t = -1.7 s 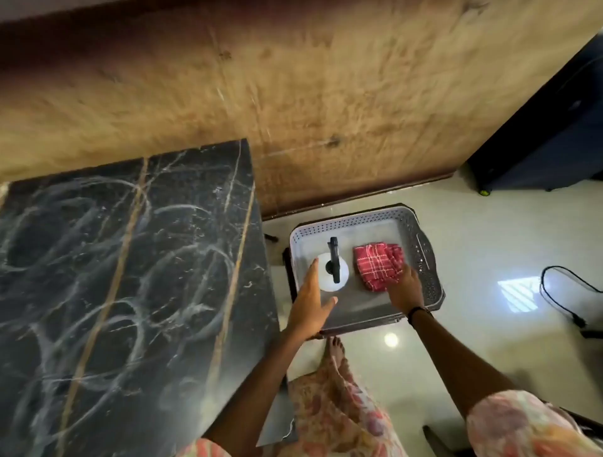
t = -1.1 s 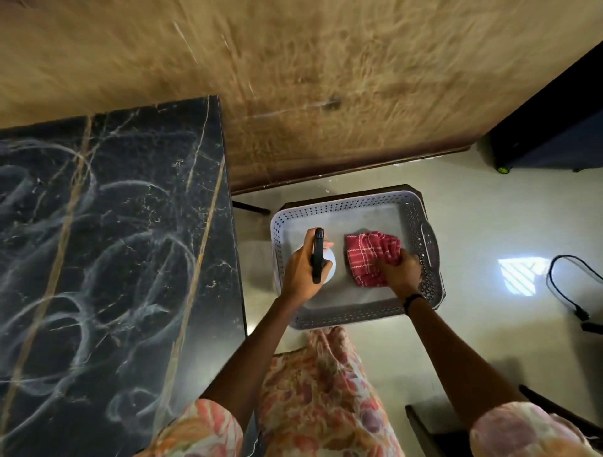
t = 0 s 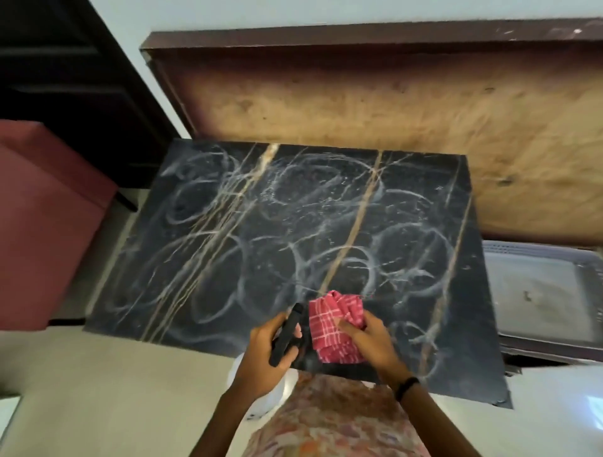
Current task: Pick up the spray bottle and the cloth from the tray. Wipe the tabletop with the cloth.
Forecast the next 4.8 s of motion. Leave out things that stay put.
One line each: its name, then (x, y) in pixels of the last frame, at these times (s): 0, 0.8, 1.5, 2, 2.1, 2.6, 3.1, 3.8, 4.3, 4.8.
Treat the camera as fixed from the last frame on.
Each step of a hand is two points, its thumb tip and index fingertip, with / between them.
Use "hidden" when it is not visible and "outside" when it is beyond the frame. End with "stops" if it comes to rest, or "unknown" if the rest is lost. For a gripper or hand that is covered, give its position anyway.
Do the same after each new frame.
white spray bottle with black trigger: (264, 372) (232, 379) (238, 358) (238, 352) (242, 351) (227, 369) (230, 358) (240, 372) (229, 371) (105, 352)
red checked cloth: (336, 326) (307, 315) (309, 312) (309, 313) (308, 312) (308, 314) (308, 314) (308, 314) (307, 315) (235, 309)
left hand: (295, 347)/(300, 335) (296, 346)/(282, 350) (307, 330)/(292, 332) (313, 335)/(292, 334) (318, 336)/(296, 338) (289, 347)/(284, 343) (288, 317)/(267, 330) (303, 338)/(291, 340) (276, 320)/(264, 334) (132, 293)/(133, 301)
right hand: (337, 321)/(339, 313) (329, 329)/(334, 314) (331, 331)/(333, 307) (330, 331)/(333, 306) (330, 331)/(332, 306) (328, 331)/(333, 305) (329, 331)/(332, 305) (328, 332)/(331, 306) (309, 316)/(334, 300) (225, 309)/(233, 295)

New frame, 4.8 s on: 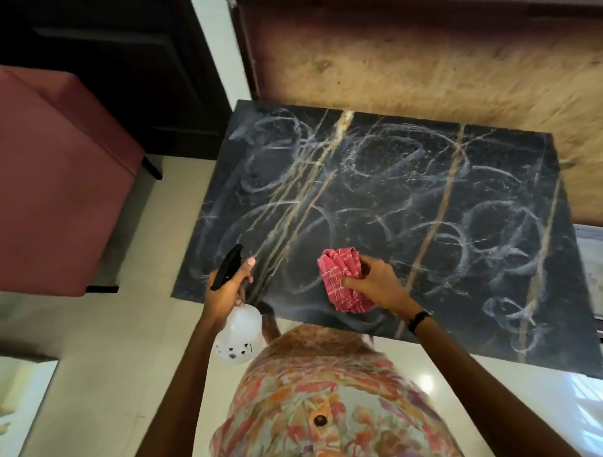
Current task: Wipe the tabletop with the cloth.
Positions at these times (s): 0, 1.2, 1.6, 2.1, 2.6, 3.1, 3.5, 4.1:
white spray bottle with black trigger: (237, 318) (130, 313) (134, 306) (126, 289) (132, 275) (142, 258) (152, 240) (167, 214)
red checked cloth: (345, 280) (191, 281) (214, 247) (243, 249) (235, 270) (211, 240) (244, 195) (251, 170)
left hand: (252, 260)/(252, 268) (142, 258)/(145, 259) (142, 255)/(147, 249) (140, 239)/(145, 251) (147, 227)/(154, 245) (161, 213)/(164, 230) (169, 198)/(172, 213) (182, 176)/(187, 191)
right hand: (339, 280)/(342, 266) (183, 312)/(185, 286) (206, 272)/(206, 249) (238, 271)/(235, 247) (233, 294)/(223, 270) (201, 261)/(200, 243) (236, 213)/(238, 194) (245, 187)/(246, 170)

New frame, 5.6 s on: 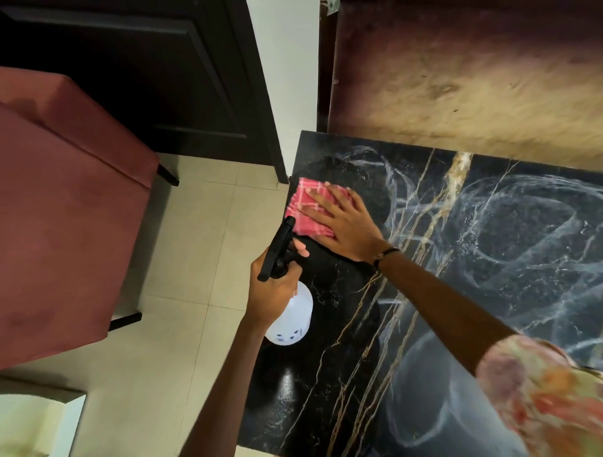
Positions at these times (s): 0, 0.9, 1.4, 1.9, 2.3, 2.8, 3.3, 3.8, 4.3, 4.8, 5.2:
white spray bottle with black trigger: (287, 300) (286, 305) (289, 311) (307, 307) (337, 307) (368, 311) (381, 329) (378, 359) (375, 390) (365, 414) (354, 437)
red checked cloth: (316, 208) (329, 148) (362, 192) (362, 192) (395, 152) (455, 159) (483, 183) (466, 242) (424, 272) (389, 250) (439, 260)
left hand: (293, 263)/(302, 252) (294, 272)/(303, 255) (296, 274)/(305, 263) (325, 267)/(334, 259) (355, 266)/(367, 259) (381, 268)/(396, 262) (394, 283)/(411, 277) (388, 311)/(406, 304) (388, 335)/(406, 328) (382, 359)/(401, 355) (379, 376)/(391, 373)
right hand: (313, 233)/(306, 206) (321, 168)/(324, 142) (357, 216)/(356, 186) (362, 217)/(355, 189) (384, 175)/(387, 149) (444, 177)/(446, 151) (477, 203)/(474, 177) (463, 270)/(452, 239) (423, 303)/(413, 270) (383, 280)/(377, 249) (424, 283)/(424, 251)

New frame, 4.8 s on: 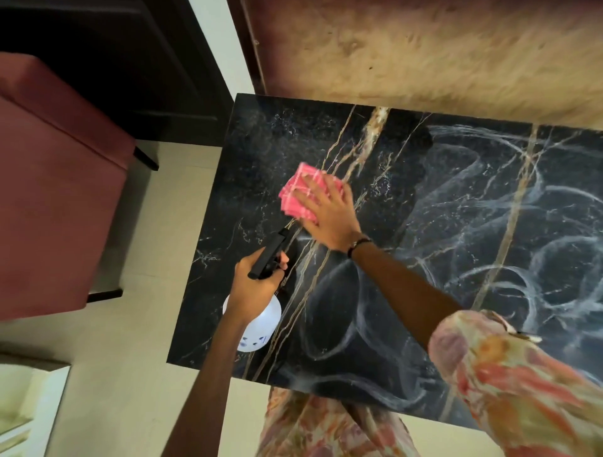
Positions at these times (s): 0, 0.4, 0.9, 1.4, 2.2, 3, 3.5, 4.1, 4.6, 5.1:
white spray bottle with black trigger: (255, 311) (245, 329) (241, 346) (231, 372) (204, 420) (230, 455) outside outside outside (363, 389)
red checked cloth: (307, 192) (349, 198) (345, 255) (317, 304) (322, 312) (291, 343) (363, 326) (400, 336) (437, 311) (451, 290)
left hand: (279, 271)/(288, 262) (274, 284)/(279, 277) (267, 303)/(275, 297) (263, 322)/(269, 317) (236, 365)/(243, 363) (252, 399)/(257, 399) (317, 408)/(330, 409) (359, 411)/(372, 407) (391, 393)/(404, 393) (390, 334)/(403, 333)
right hand: (301, 218)/(298, 192) (334, 217)/(338, 193) (343, 282)/(336, 253) (317, 332)/(306, 300) (314, 339)/(312, 307) (287, 378)/(280, 346) (357, 359)/(349, 323) (393, 368)/(385, 332) (431, 341)/(421, 307) (447, 317)/(437, 284)

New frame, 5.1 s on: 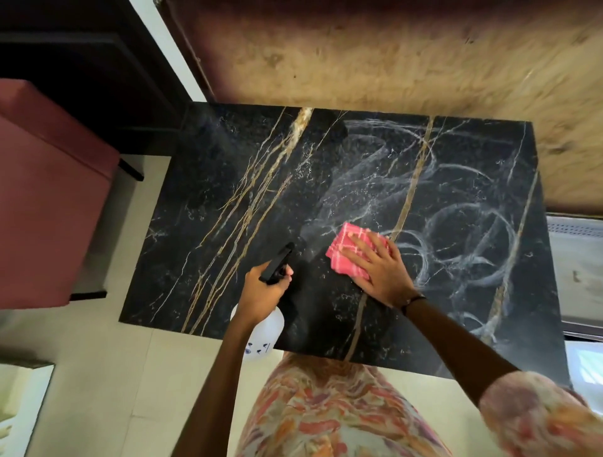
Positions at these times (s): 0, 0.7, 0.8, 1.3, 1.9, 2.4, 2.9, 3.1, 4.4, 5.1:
white spray bottle with black trigger: (260, 318) (257, 256) (260, 249) (269, 222) (274, 194) (271, 192) (291, 191) (311, 195) (372, 210) (372, 243)
red checked cloth: (355, 251) (343, 191) (321, 190) (347, 152) (341, 121) (346, 115) (386, 131) (371, 117) (407, 164) (428, 205)
left hand: (287, 278)/(293, 274) (288, 224)/(293, 221) (289, 218)/(294, 215) (300, 188)/(302, 190) (305, 158)/(305, 162) (300, 156)/(300, 159) (319, 160)/(322, 155) (338, 160)/(339, 162) (396, 175)/(398, 176) (394, 208)/(400, 207)
right hand: (352, 273)/(345, 247) (333, 210)/(336, 188) (312, 210)/(312, 188) (337, 170)/(340, 149) (332, 137)/(336, 119) (337, 128)/(342, 112) (381, 149)/(382, 129) (364, 135)/(365, 116) (403, 183)/(394, 164) (429, 226)/(418, 204)

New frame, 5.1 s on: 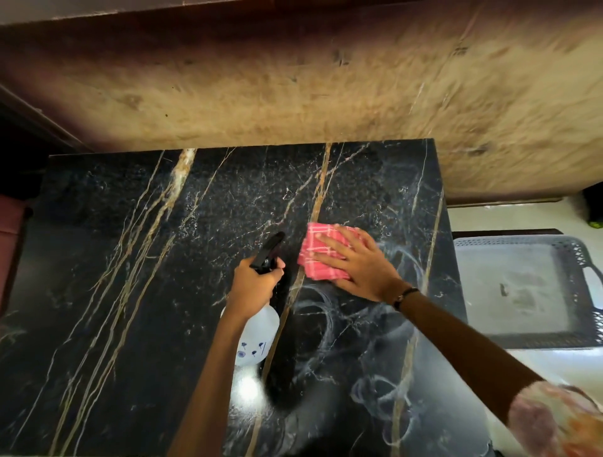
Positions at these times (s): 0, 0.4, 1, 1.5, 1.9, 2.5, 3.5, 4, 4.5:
white spray bottle with black trigger: (253, 320) (252, 363) (243, 419) outside outside outside outside outside (361, 427)
red checked cloth: (328, 252) (293, 249) (291, 295) (304, 307) (343, 364) (359, 396) (446, 432) (404, 382) (393, 301)
left hand: (279, 269)/(283, 270) (278, 306)/(282, 305) (274, 353)/(276, 355) (260, 395)/(263, 398) (248, 424)/(251, 423) (241, 451)/outside (365, 414)/(366, 410) (391, 398)/(396, 403) (382, 357)/(379, 352)
right hand: (330, 276)/(318, 250) (291, 274)/(281, 248) (291, 322)/(280, 295) (297, 337)/(292, 305) (342, 395)/(332, 360) (358, 432)/(350, 390) outside/(427, 431) (411, 417)/(387, 385) (394, 333)/(377, 304)

